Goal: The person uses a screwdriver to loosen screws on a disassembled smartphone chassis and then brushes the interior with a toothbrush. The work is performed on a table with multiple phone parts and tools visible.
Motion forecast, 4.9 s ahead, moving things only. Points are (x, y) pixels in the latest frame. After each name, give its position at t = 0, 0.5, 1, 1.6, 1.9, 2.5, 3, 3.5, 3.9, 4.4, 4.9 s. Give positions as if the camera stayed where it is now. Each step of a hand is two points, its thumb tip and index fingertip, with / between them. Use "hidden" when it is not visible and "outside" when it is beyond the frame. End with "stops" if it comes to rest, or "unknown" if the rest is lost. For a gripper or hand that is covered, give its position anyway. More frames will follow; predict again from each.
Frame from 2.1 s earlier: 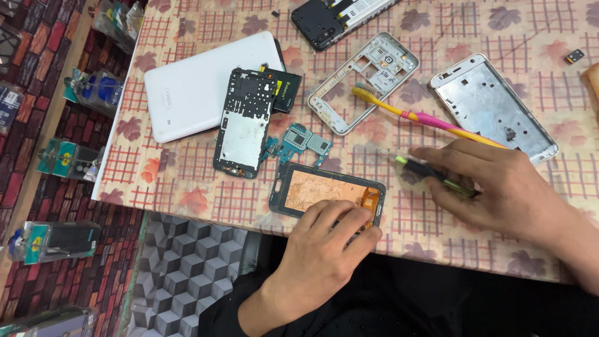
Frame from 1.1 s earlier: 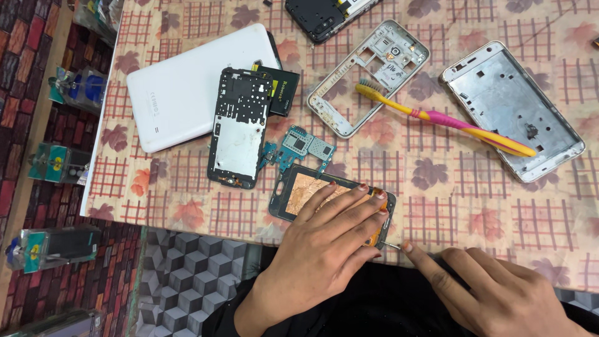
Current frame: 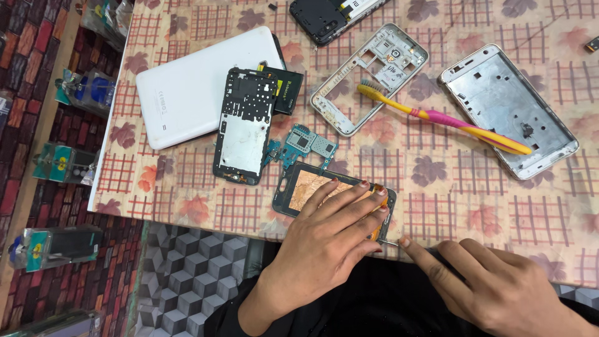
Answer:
black and green screwdriver: (435, 255) (438, 247) (436, 247) (437, 247) (438, 241) (440, 244) (439, 242) (444, 247) (444, 243) (442, 250) (439, 251)
right hand: (440, 270)/(413, 238) (442, 259)/(414, 231) (442, 264)/(414, 232) (444, 264)/(416, 232) (440, 262)/(411, 227) (443, 263)/(416, 231) (441, 260)/(415, 231) (448, 271)/(422, 230) (447, 264)/(425, 225) (447, 269)/(419, 232) (449, 267)/(418, 230)

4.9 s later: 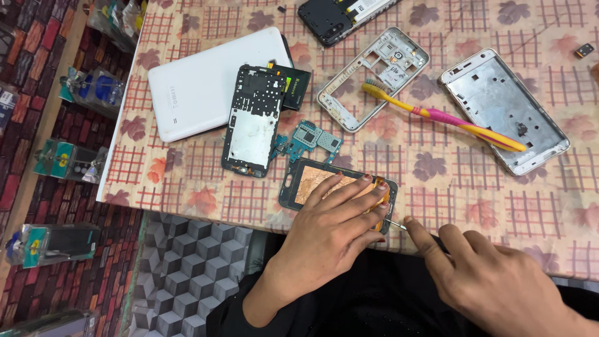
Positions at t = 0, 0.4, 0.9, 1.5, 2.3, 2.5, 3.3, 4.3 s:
black and green screwdriver: (437, 242) (436, 243) (435, 239) (441, 242) (443, 253) (452, 267) (418, 254) (413, 275)
black phone screen assembly with copper backing: (337, 196) (336, 195) (337, 196) (336, 194) (336, 195) (337, 205) (343, 204) (342, 208)
left hand: (380, 240)/(383, 214) (379, 238)/(382, 213) (379, 238)/(381, 215) (378, 238)/(381, 215) (358, 233)/(381, 214) (381, 231)/(383, 199) (372, 225)/(389, 199) (376, 229)/(385, 204)
right hand: (446, 257)/(417, 221) (447, 262)/(420, 228) (445, 257)/(418, 221) (444, 261)/(419, 224) (451, 270)/(444, 237) (462, 298)/(449, 276) (406, 267)/(418, 257) (401, 281)/(403, 272)

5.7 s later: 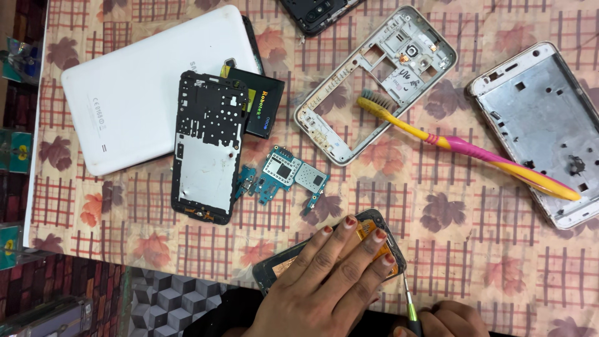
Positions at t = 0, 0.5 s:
left hand: (372, 294)/(381, 262) (368, 302)/(377, 275)

